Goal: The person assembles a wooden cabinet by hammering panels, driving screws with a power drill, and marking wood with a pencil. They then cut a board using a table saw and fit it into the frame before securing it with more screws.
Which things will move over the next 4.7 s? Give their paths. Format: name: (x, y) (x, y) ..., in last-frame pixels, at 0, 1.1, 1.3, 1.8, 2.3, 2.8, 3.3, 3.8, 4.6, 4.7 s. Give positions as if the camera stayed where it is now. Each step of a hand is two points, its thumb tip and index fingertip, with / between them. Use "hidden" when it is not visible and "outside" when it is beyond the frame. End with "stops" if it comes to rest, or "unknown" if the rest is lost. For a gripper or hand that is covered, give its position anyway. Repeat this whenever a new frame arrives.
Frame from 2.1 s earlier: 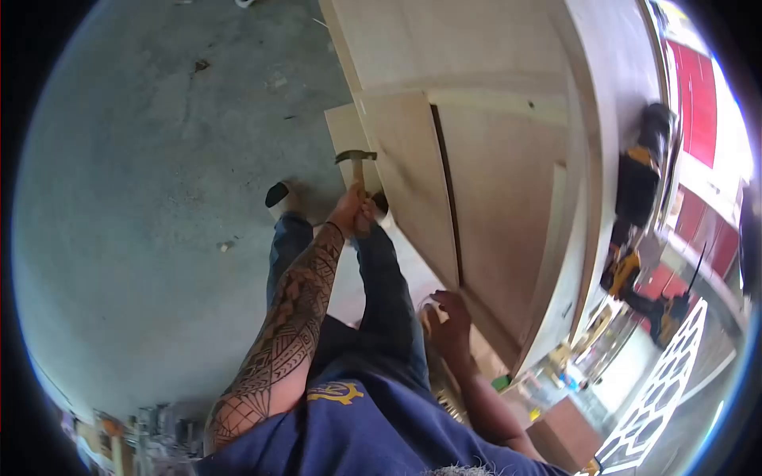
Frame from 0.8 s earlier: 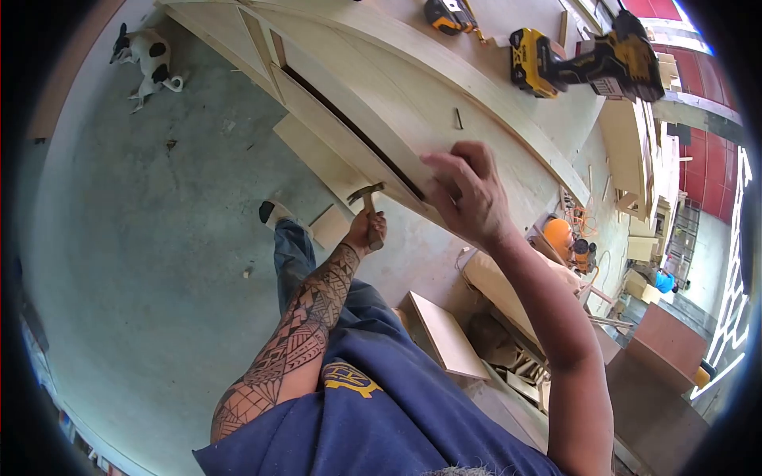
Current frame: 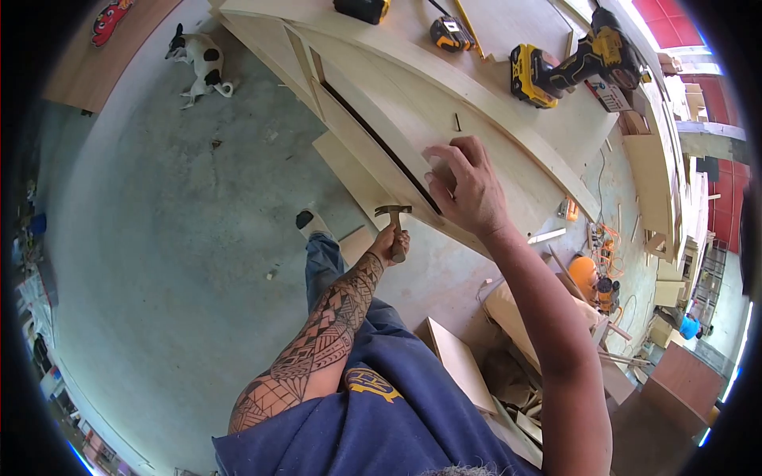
claw hammer with wooden handle: (395, 228) (227, 142) (212, 62) outside outside stops
red and yellow impact driver: (577, 65) (577, 65) (577, 65) (577, 65) (574, 54) (253, 225) (168, 253) (203, 245) (271, 168) (273, 165)
small black screw: (457, 121) (457, 121) (457, 121) (446, 112) (431, 101) (411, 88) (234, 152) (256, 145) (295, 95) (296, 92)
left hand: (393, 221)/(406, 231) (229, 135)/(240, 141) (216, 69)/(217, 73) outside (599, 72)/(588, 55) (272, 226)/(276, 206) (167, 251)/(171, 239) (196, 232)/(207, 224) (264, 150)/(274, 155) (264, 148)/(275, 152)
right hand: (437, 179)/(433, 152) (442, 174)/(441, 150) (444, 173)/(442, 152) (474, 122)/(487, 115) (501, 167)/(506, 138) (436, 87)/(420, 83) (239, 141)/(242, 140) (256, 139)/(264, 134) (357, 89)/(343, 61) (358, 89)/(343, 62)

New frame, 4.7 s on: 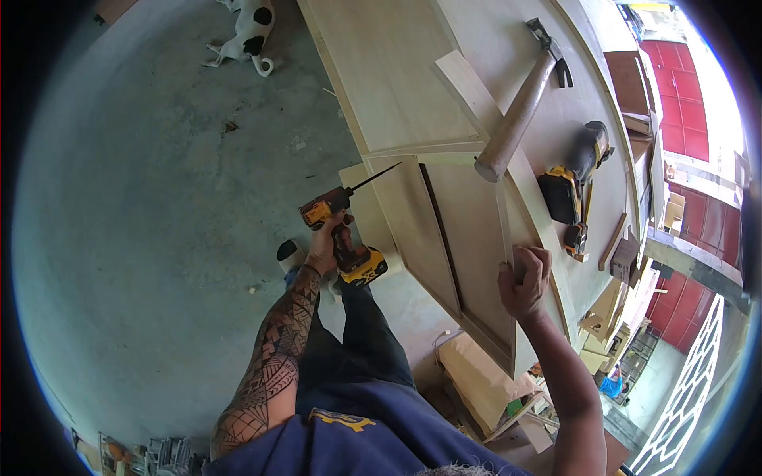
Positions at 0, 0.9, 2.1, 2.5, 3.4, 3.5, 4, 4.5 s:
red and yellow impact driver: (341, 233) (347, 227) (311, 255) (297, 377) (324, 382) (321, 380) (330, 370) (381, 394)
left hand: (340, 214)/(348, 221) (349, 207)/(353, 216) (319, 230)/(318, 239) (310, 361)/(309, 371) (335, 369)/(332, 374) (334, 368)/(329, 370) (350, 374)/(346, 363) (397, 397)/(395, 390)
right hand: (507, 266)/(519, 248) (491, 273)/(517, 248) (559, 264)/(567, 251) (621, 246)/(620, 242) (637, 248)/(631, 246) (648, 262)/(644, 254) (488, 401)/(485, 392) (453, 349)/(450, 347)

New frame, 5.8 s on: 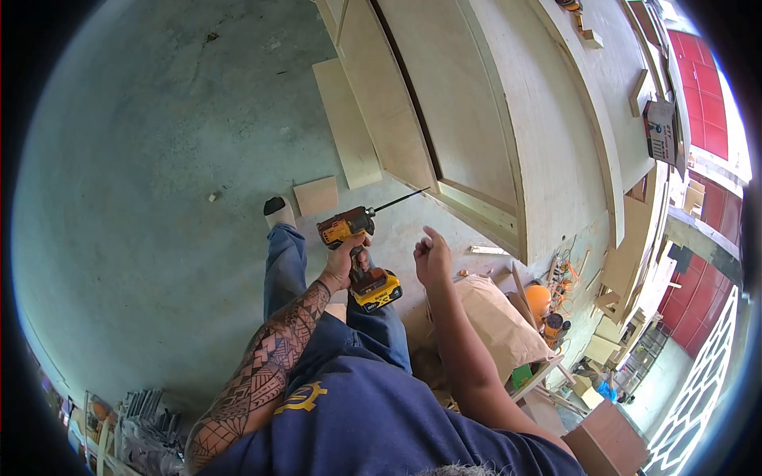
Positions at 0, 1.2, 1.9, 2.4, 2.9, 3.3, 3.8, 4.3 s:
red and yellow impact driver: (358, 253) (285, 272) (272, 262) (323, 216) (343, 207) (346, 207) (352, 206) (333, 195)
small black screw: hidden (367, 200) (358, 199) (364, 162) (379, 164) (382, 165) (383, 164) hidden
left hand: (362, 236)/(365, 245) (290, 255)/(298, 259) (279, 244)/(285, 250) (323, 196)/(331, 205) (344, 191)/(350, 199) (347, 190)/(351, 199) (352, 189)/(357, 198) (330, 174)/(336, 182)
right hand: (428, 234)/(425, 229) (375, 198)/(373, 199) (362, 193)/(362, 191) (363, 270)/(383, 258) (363, 260)/(383, 246) stops

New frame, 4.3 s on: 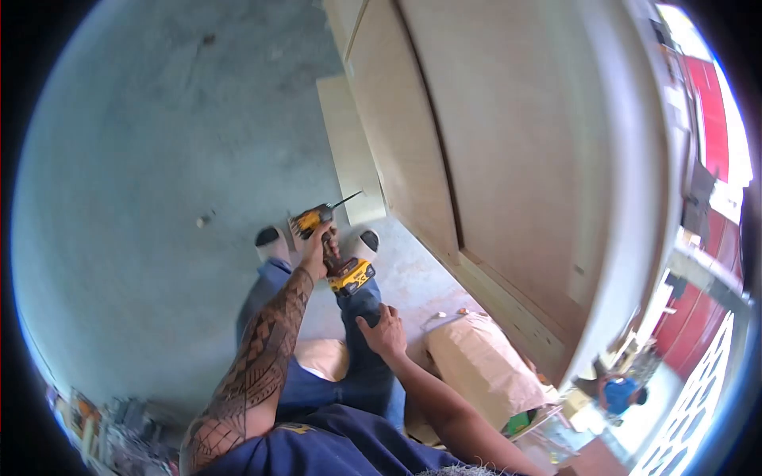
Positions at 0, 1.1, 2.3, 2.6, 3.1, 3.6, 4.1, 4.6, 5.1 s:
red and yellow impact driver: (331, 246) (248, 435) (255, 413) (258, 416) (247, 411) (163, 380) (73, 186) (150, 129) (246, 108)
small black screw: hidden hidden hidden hidden hidden hidden hidden (279, 45) (323, 58)
left hand: (329, 222)/(335, 231) (252, 419)/(255, 424) (261, 402)/(259, 400) (263, 404)/(262, 402) (251, 399)/(252, 397) (167, 368)/(168, 361) (77, 177)/(87, 155) (163, 118)/(170, 115) (253, 97)/(260, 98)
right hand: (363, 319)/(384, 306) (680, 185)/(675, 182) (689, 219)/(685, 208) (689, 222)/(684, 212) (689, 222)/(685, 211) (738, 275)/(738, 268) (285, 94)/(270, 98) (280, 45)/(281, 46) (323, 59)/(319, 60)

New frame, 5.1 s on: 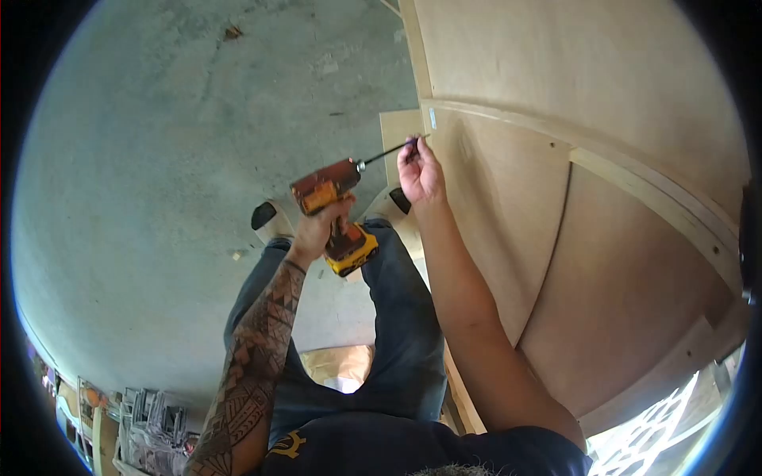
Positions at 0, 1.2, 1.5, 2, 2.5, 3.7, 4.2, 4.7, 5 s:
red and yellow impact driver: (336, 217) (340, 221) (341, 221) (342, 223) (311, 304) (363, 286) (368, 284) stops
small black screw: (424, 136) (429, 151) (428, 150) hidden hidden hidden hidden hidden hidden
small black screw: hidden hidden hidden hidden (398, 231) (424, 225) (425, 225) hidden hidden
left hand: (345, 203)/(351, 200) (347, 192)/(353, 202) (349, 191)/(353, 200) (348, 189)/(358, 200) (317, 276)/(326, 284) (366, 262)/(374, 269) (371, 259)/(376, 268) unknown
right hand: (423, 138)/(417, 136) (408, 260)/(407, 249) (402, 252)/(402, 242) (417, 237)/(413, 225) (406, 228)/(400, 228) (423, 221)/(415, 222) (427, 311)/(427, 309) (401, 390)/(414, 380) (401, 385)/(415, 375)

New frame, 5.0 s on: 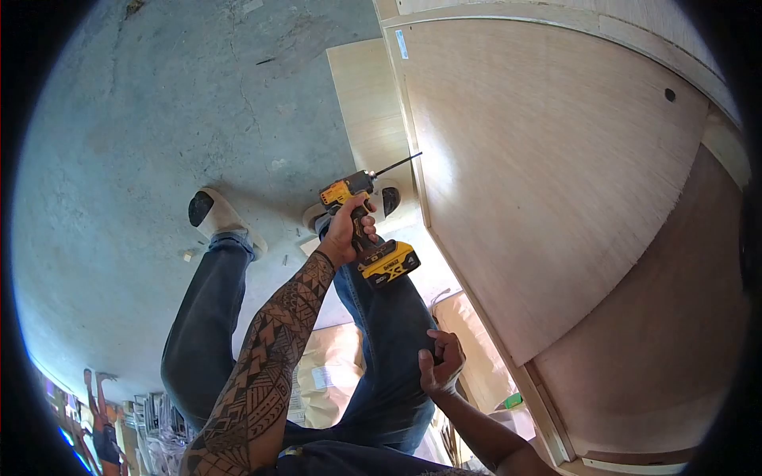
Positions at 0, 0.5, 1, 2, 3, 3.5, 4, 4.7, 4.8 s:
red and yellow impact driver: (363, 227) (358, 233) (170, 435) hidden hidden hidden hidden hidden hidden
left hand: (363, 196)/(371, 209) (355, 196)/(366, 209) (162, 429)/(163, 412) unknown
right hand: (421, 350)/(432, 334) (417, 333)/(426, 323) (441, 391)/(442, 377) (608, 401)/(612, 396) outside (605, 459)/(607, 456) (635, 337)/(636, 332) (679, 235)/(675, 233) (682, 227)/(677, 221)

